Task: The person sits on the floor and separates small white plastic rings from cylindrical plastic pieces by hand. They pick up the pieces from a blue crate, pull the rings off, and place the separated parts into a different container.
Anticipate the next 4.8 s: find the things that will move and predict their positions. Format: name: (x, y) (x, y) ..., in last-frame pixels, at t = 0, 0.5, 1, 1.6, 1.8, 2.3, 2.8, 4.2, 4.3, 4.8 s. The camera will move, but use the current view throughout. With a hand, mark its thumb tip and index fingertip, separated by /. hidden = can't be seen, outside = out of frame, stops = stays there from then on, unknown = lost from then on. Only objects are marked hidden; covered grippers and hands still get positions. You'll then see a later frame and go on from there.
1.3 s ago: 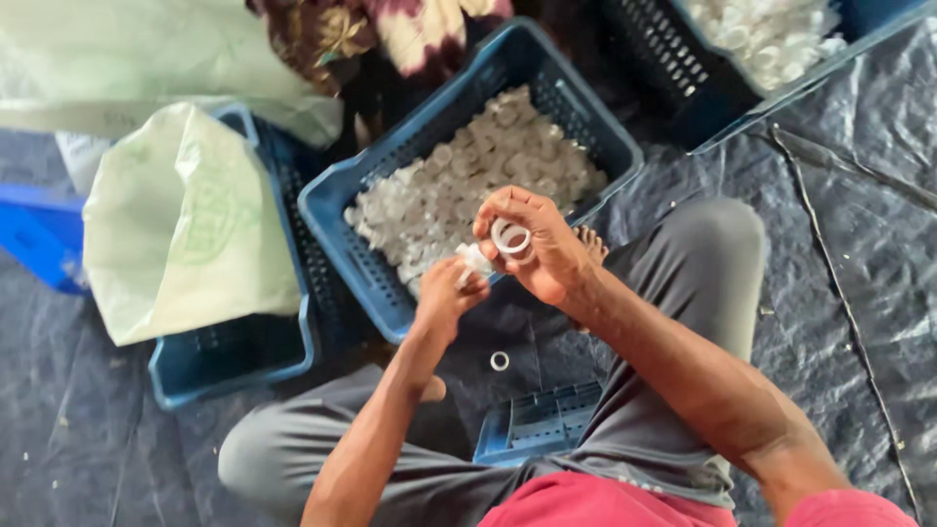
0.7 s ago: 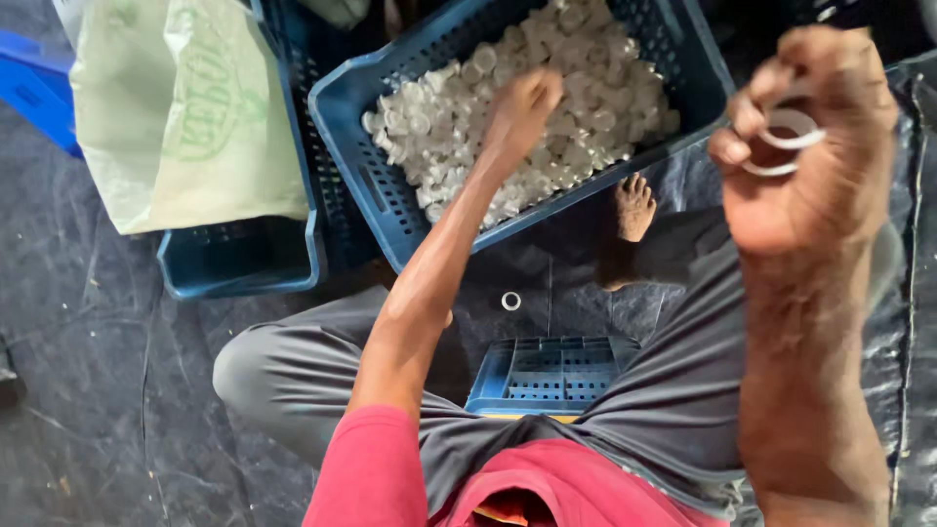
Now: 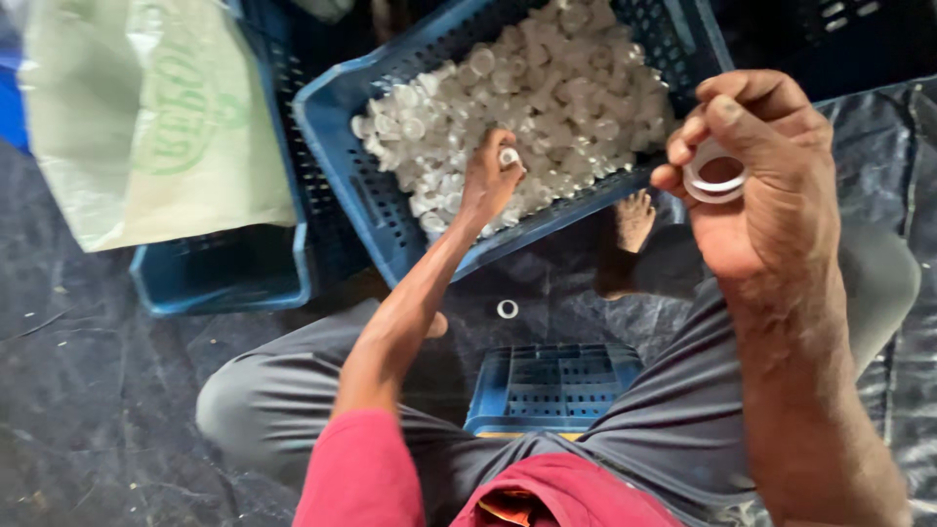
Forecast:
bunch of white plastic rings: (716, 173) (542, 250) (547, 221) (520, 250) (516, 267) (519, 256) (521, 278) (550, 224) (584, 224) (811, 169)
white cylindrical plastic piece: (508, 157) (452, 235) (434, 237) (476, 233) (472, 244) (475, 240) (471, 252) (487, 222) hidden hidden
left hand: (522, 156)/(519, 128) (415, 238)/(429, 206) (410, 250)/(415, 229) (454, 262)/(448, 231) (462, 242)/(450, 239) (443, 216)/(441, 232) (446, 227)/(438, 244) (479, 201)/(490, 211) (550, 149)/(559, 153) (636, 53)/(630, 51)
right hand: (725, 104)/(717, 114) (512, 180)/(503, 218) (537, 161)/(506, 178) (501, 195)/(485, 220) (479, 228)/(468, 225) (481, 203)/(477, 216) (476, 241)/(467, 221) (557, 190)/(526, 165) (590, 175)/(569, 159) (897, 95)/(811, 115)

